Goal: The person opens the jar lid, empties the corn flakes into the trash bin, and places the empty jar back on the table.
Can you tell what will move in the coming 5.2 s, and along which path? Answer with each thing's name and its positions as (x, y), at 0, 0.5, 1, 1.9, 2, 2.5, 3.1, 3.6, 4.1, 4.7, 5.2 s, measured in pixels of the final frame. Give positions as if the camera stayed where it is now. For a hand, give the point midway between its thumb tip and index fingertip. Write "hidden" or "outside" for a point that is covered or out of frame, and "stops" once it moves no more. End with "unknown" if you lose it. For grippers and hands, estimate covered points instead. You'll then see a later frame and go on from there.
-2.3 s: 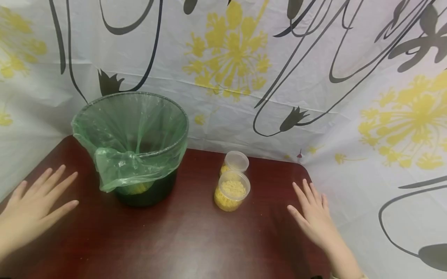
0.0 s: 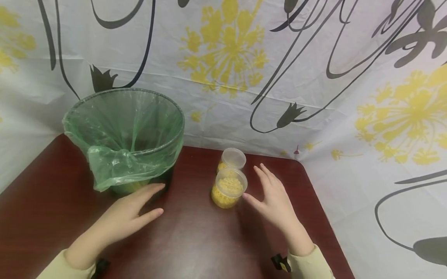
large clear jar of corn flakes: (228, 191) (228, 191) (228, 191) (226, 191) (226, 191) (226, 191) (223, 194) (218, 197) (212, 205) (208, 217) (203, 232)
clear round plastic lid: (231, 182) (231, 182) (231, 182) (230, 182) (230, 182) (229, 182) (226, 184) (221, 188) (215, 197) (210, 209) (203, 225)
left hand: (166, 198) (188, 196) (198, 192) unknown

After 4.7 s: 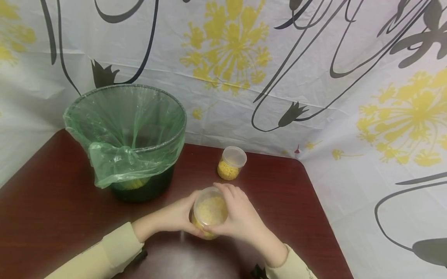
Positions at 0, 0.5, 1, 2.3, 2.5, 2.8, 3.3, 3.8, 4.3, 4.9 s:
large clear jar of corn flakes: (209, 215) (204, 230) (202, 239) stops
clear round plastic lid: (211, 208) (204, 224) (202, 236) stops
left hand: (212, 213) (207, 226) (204, 239) (203, 243) stops
right hand: (213, 206) (206, 223) (204, 236) (208, 241) (208, 242) (209, 244) (202, 242) (203, 240) (206, 247) (202, 249)

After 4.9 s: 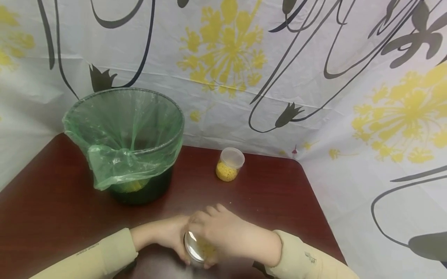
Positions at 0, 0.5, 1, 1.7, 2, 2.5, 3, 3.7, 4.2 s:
right hand: (201, 249) (203, 245) (203, 243) (199, 237) (204, 239) (204, 241) (204, 246) (197, 237) (201, 238)

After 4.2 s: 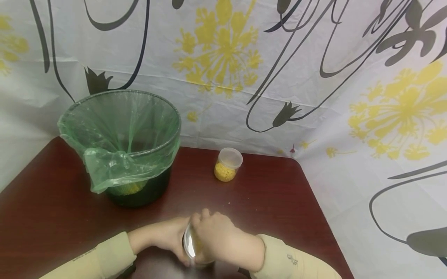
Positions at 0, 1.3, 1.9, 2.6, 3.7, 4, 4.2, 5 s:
clear round plastic lid: (200, 241) (202, 236) (221, 220) (240, 212) (247, 220) stops
right hand: (200, 240) (201, 244) (220, 221) (238, 212) (244, 219) stops

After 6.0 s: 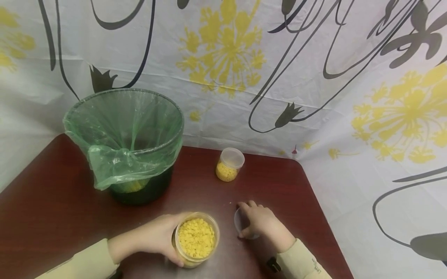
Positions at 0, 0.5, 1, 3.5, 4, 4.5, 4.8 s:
large clear jar of corn flakes: (196, 239) (190, 235) (187, 222) (110, 133) (101, 112) (92, 90) (87, 77)
left hand: (197, 238) (191, 234) (186, 221) (102, 132) unknown
right hand: (243, 219) (235, 191) (227, 165) (183, 120) stops

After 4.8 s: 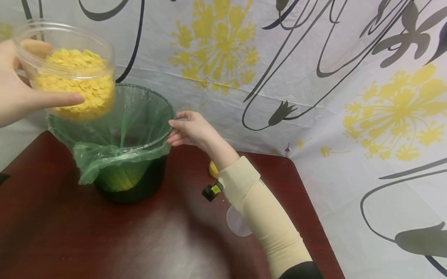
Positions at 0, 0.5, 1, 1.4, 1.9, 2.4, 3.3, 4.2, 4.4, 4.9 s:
large clear jar of corn flakes: (70, 72) (67, 65) (68, 61) (71, 62) (74, 67) (76, 70) stops
left hand: (66, 71) (65, 68) (66, 63) (70, 64) (67, 68) (70, 68) (71, 68) (74, 67) (75, 68) (70, 67)

